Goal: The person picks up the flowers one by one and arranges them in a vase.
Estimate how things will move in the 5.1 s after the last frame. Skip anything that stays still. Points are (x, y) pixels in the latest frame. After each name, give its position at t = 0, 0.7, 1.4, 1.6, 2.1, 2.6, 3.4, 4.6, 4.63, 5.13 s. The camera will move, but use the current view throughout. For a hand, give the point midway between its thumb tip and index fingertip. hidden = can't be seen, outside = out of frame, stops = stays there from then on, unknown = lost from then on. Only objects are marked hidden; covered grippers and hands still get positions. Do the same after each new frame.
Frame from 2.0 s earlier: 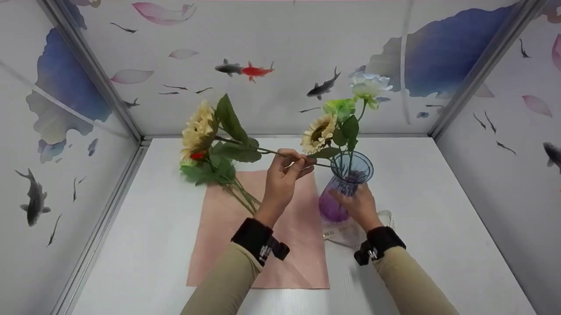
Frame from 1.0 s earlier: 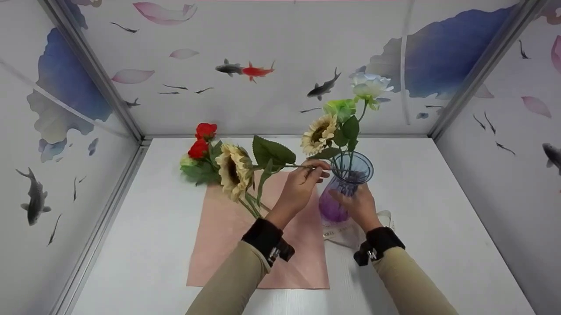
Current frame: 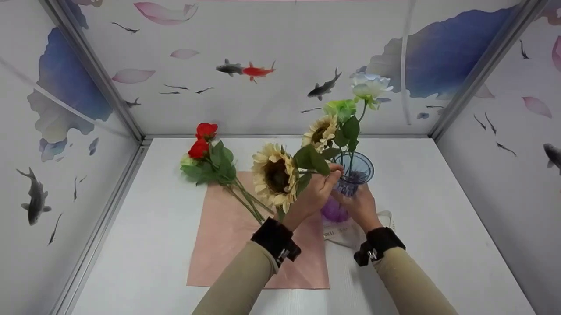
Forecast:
large yellow sunflower: (290, 171) (279, 183) (275, 170) (269, 170) (283, 169) (298, 157) (313, 156) (319, 143) (319, 143) (323, 137)
left hand: (345, 171) (341, 168) (327, 168) (325, 168) (328, 160) (333, 168) (333, 170) (337, 160) stops

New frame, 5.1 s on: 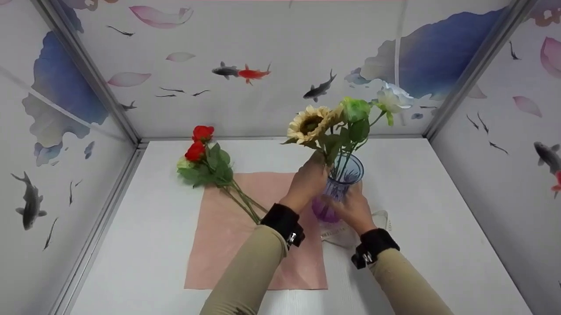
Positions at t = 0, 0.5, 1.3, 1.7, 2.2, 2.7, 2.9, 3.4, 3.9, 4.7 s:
left hand: (332, 158) (337, 158) (330, 161) (326, 170) (302, 171) (264, 180) (251, 183) (239, 189) (235, 188) (232, 187)

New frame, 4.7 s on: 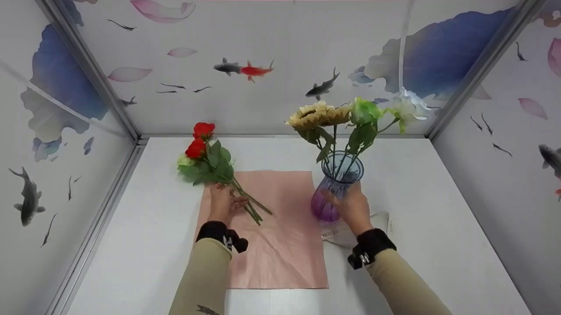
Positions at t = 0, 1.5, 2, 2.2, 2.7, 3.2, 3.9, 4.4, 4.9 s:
pale blue-white rose: hidden hidden hidden hidden hidden (238, 177) (256, 153) (254, 146) (244, 138)
red rose: (223, 163) (226, 169) (228, 175) (228, 175) (228, 175) (230, 174) (234, 176) stops
leafy red rose: (217, 174) (219, 181) (220, 184) stops
left hand: (233, 186) (243, 188) (246, 200) (245, 202) (244, 202) (250, 192) (263, 177) (265, 167) (264, 159)

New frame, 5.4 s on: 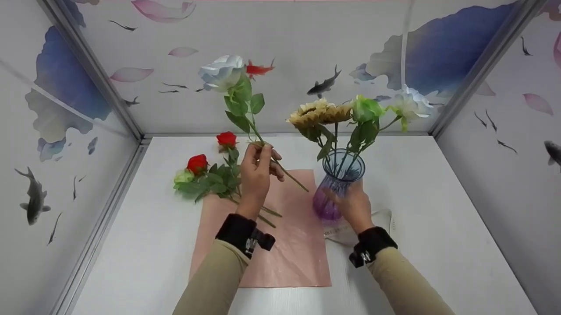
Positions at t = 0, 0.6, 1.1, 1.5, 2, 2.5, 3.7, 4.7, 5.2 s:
pale blue-white rose: (248, 121) (237, 124) (260, 126) (271, 131) (282, 137) (301, 139) (313, 139) (315, 136) (316, 133)
left hand: (275, 149) (278, 144) (297, 148) (306, 153) (316, 158) (326, 162) stops

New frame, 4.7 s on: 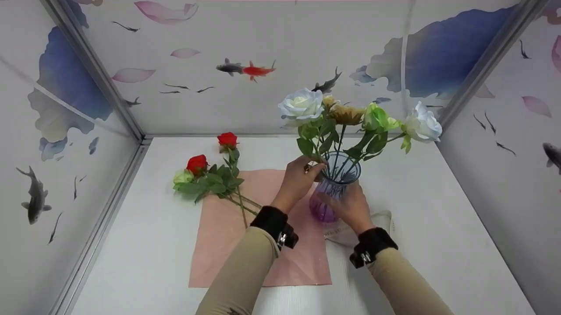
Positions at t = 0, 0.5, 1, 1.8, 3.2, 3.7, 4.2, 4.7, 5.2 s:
left hand: (330, 164) (329, 162) (322, 158) (324, 160) (280, 174) (259, 182) (247, 190) (246, 195) (246, 205)

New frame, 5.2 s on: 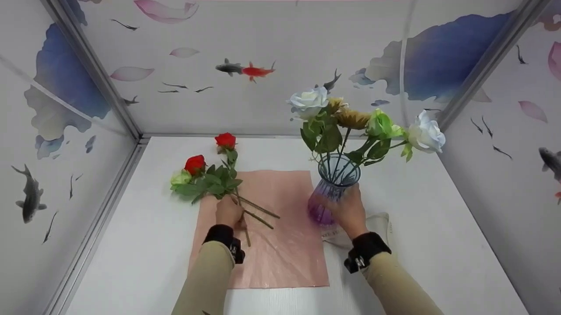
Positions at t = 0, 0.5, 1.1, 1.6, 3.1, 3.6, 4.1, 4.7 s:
red rose: (234, 178) (234, 178) (242, 177) (245, 171) (277, 157) (281, 155) (279, 149) (256, 145)
leafy red rose: (221, 186) (221, 186) (228, 180) (232, 177) (241, 177) (242, 177) (241, 175) (249, 189)
left hand: (245, 206) (246, 206) (253, 199) (260, 192) (291, 181) (299, 183) (304, 180) (299, 173)

